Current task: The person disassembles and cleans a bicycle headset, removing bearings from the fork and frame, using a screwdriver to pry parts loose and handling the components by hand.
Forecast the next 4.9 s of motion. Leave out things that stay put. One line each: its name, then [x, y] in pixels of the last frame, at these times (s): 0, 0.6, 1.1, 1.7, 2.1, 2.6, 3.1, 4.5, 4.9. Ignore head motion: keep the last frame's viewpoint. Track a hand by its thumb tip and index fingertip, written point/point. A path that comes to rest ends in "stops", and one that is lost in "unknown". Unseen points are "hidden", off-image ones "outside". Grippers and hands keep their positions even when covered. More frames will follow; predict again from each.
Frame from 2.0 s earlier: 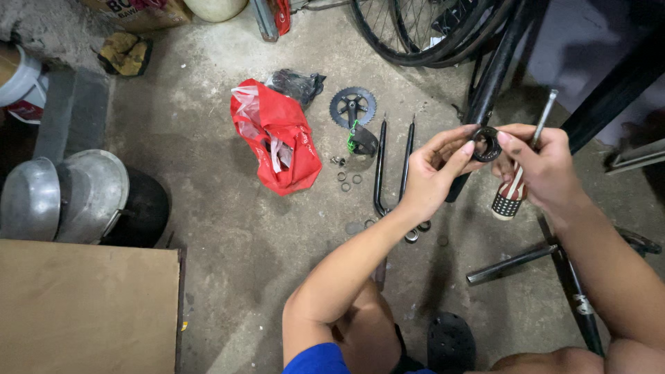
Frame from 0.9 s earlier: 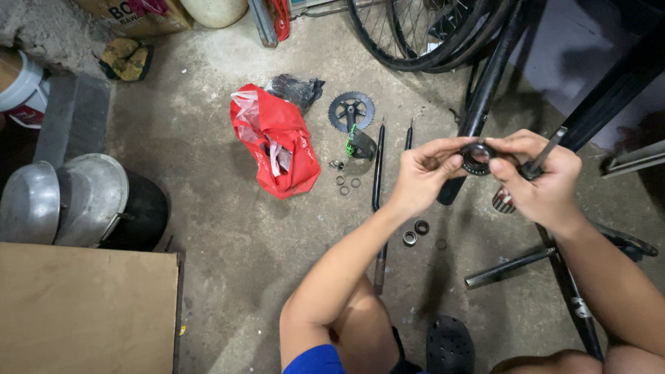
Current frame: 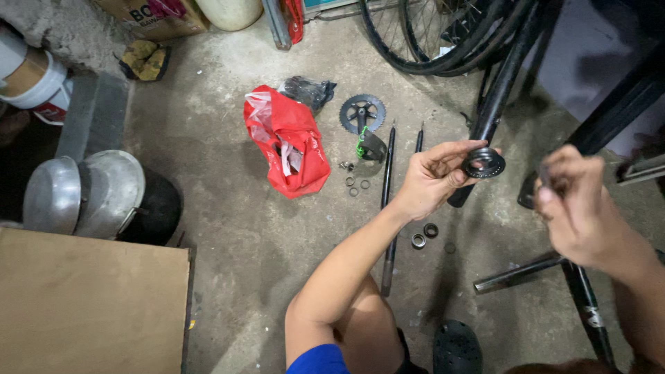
screwdriver with stars-and-stripes handle: [547, 185] [553, 213] [598, 168] [539, 128] [551, 127] [543, 134] [540, 144] [480, 225] [475, 215]
black headset cup with ball bearings: [483, 163] [475, 165] [474, 155] [463, 139] [463, 140] [462, 138] [504, 159] [479, 224] [475, 215]
left hand: [466, 176]/[480, 146] [466, 187]/[474, 148] [470, 161]/[482, 136] [449, 120]/[480, 129] [456, 132]/[469, 120] [461, 137]/[460, 121] [515, 177]/[516, 136] [481, 235]/[474, 206] [486, 226]/[483, 205]
right hand: [538, 186]/[551, 176] [517, 212]/[515, 195] [662, 145]/[620, 159] [589, 93]/[556, 130] [621, 97]/[571, 131] [607, 103]/[571, 133] [577, 108]/[570, 129] [475, 236]/[477, 212] [474, 224]/[476, 206]

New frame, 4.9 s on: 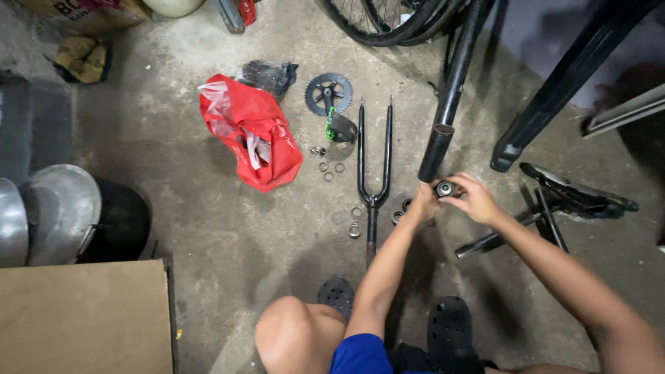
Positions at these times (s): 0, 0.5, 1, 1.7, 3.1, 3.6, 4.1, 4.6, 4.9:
screwdriver with stars-and-stripes handle: [445, 190] [410, 179] [339, 175] [331, 184] stops
black headset cup with ball bearings: [445, 190] [409, 177] [342, 170] [335, 181] [330, 188] [328, 185] [328, 184] [327, 186] [331, 182]
left hand: [457, 198]/[452, 179] [419, 183]/[406, 158] [327, 191]/[329, 144] [328, 179]/[321, 175] [312, 150]/[304, 160] [315, 171]/[309, 174] [302, 150]/[303, 167] [298, 152]/[299, 169] [296, 152]/[298, 168]
right hand: [444, 200]/[444, 181] [412, 178]/[416, 170] [336, 172]/[335, 161] [329, 186]/[332, 172] [319, 187]/[325, 181] [317, 187]/[323, 178] [317, 185]/[323, 177] stops

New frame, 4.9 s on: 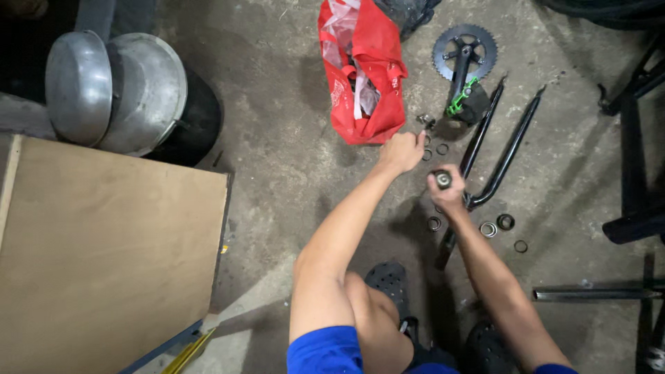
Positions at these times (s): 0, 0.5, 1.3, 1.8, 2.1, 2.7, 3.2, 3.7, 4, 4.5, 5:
screwdriver with stars-and-stripes handle: [439, 182] [454, 182] [501, 196] [501, 188] [505, 192] [469, 169] [418, 195] [416, 201] [417, 206] stops
black headset cup with ball bearings: [443, 180] [490, 176] [547, 172] [534, 181] [540, 186] [537, 196] [522, 237] [468, 251] [469, 240] [476, 229] [479, 228]
left hand: [423, 133]/[411, 147] [434, 199]/[442, 175] [492, 210]/[470, 212] [498, 195]/[475, 195] [504, 200]/[481, 193] [466, 167]/[439, 171] [417, 210]/[408, 206] [405, 214]/[400, 197] [462, 239]/[468, 222] [471, 240]/[479, 218] [473, 239]/[476, 218]
right hand: [429, 173]/[437, 168] [478, 167]/[482, 163] [572, 157]/[548, 163] [556, 168]/[527, 171] [560, 175]/[533, 177] [558, 187]/[531, 188] [537, 228]/[517, 225] [480, 241]/[462, 243] [476, 230]/[465, 224] [485, 219]/[470, 212] [485, 217]/[468, 216]

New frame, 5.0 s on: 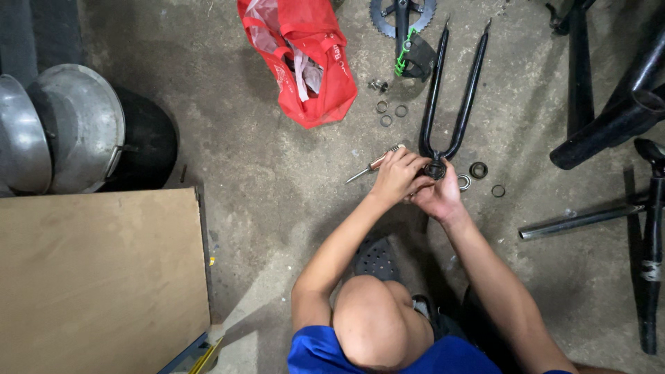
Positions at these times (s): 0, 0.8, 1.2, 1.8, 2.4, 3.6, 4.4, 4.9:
black headset cup with ball bearings: [435, 169] [392, 172] [387, 172] [395, 174] [406, 176] [476, 177] [656, 238] outside
black bicycle fork: [436, 154] [435, 160] [442, 152] [450, 140] [439, 159] stops
left hand: [431, 182]/[428, 160] [399, 176]/[397, 177] [390, 173]/[392, 163] [401, 176]/[400, 167] [414, 186]/[410, 165] [481, 201]/[487, 159] outside/[658, 212] outside
right hand: [441, 157]/[423, 160] [421, 188]/[442, 195] [422, 209]/[435, 212] [440, 195]/[449, 200] [432, 191]/[430, 203] [511, 234]/[518, 237] outside outside

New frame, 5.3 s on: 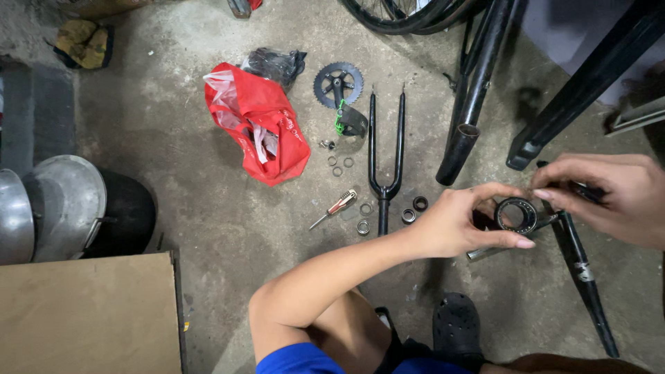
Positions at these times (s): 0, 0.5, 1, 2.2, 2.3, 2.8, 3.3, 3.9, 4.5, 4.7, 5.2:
black headset cup with ball bearings: [515, 216] [517, 226] [518, 229] [526, 227] [524, 230] [528, 234] [528, 233] [525, 228] [521, 218] stops
left hand: [525, 247]/[525, 198] [508, 257]/[524, 208] [511, 260]/[518, 224] [525, 256]/[529, 205] [521, 260]/[525, 209] [524, 267]/[532, 216] [524, 268]/[533, 212] [520, 259]/[525, 213] [525, 247]/[527, 201] [522, 248]/[523, 207] [514, 249]/[516, 205]
right hand: [541, 201]/[536, 188] [538, 228]/[523, 218] [529, 232]/[517, 221] [522, 225]/[519, 205] [526, 229]/[524, 208] [530, 234]/[524, 214] [532, 231]/[524, 214] [525, 225]/[522, 216] [531, 213]/[522, 207] [531, 212]/[522, 206] [529, 208]/[520, 190]

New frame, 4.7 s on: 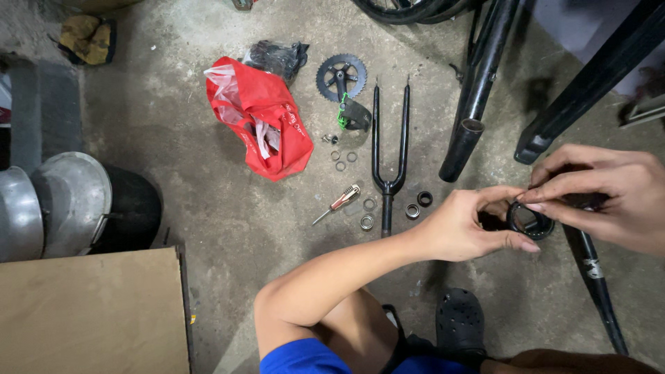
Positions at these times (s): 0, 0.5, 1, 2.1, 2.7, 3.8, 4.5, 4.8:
black headset cup with ball bearings: [531, 218] [527, 217] [522, 210] [527, 235] [521, 237] [508, 250] [513, 223] [509, 229]
left hand: [530, 248]/[532, 205] [521, 248]/[525, 202] [522, 241]/[525, 189] [517, 266]/[525, 219] [522, 267]/[522, 232] [508, 279]/[497, 251] [507, 252]/[522, 201] [504, 261]/[491, 225]
right hand: [541, 210]/[531, 203] [539, 206]/[530, 187] [555, 199]/[528, 183] [532, 230]/[518, 198] [526, 237]/[503, 201] [529, 251]/[508, 229] [537, 222]/[522, 194] [518, 232]/[499, 194]

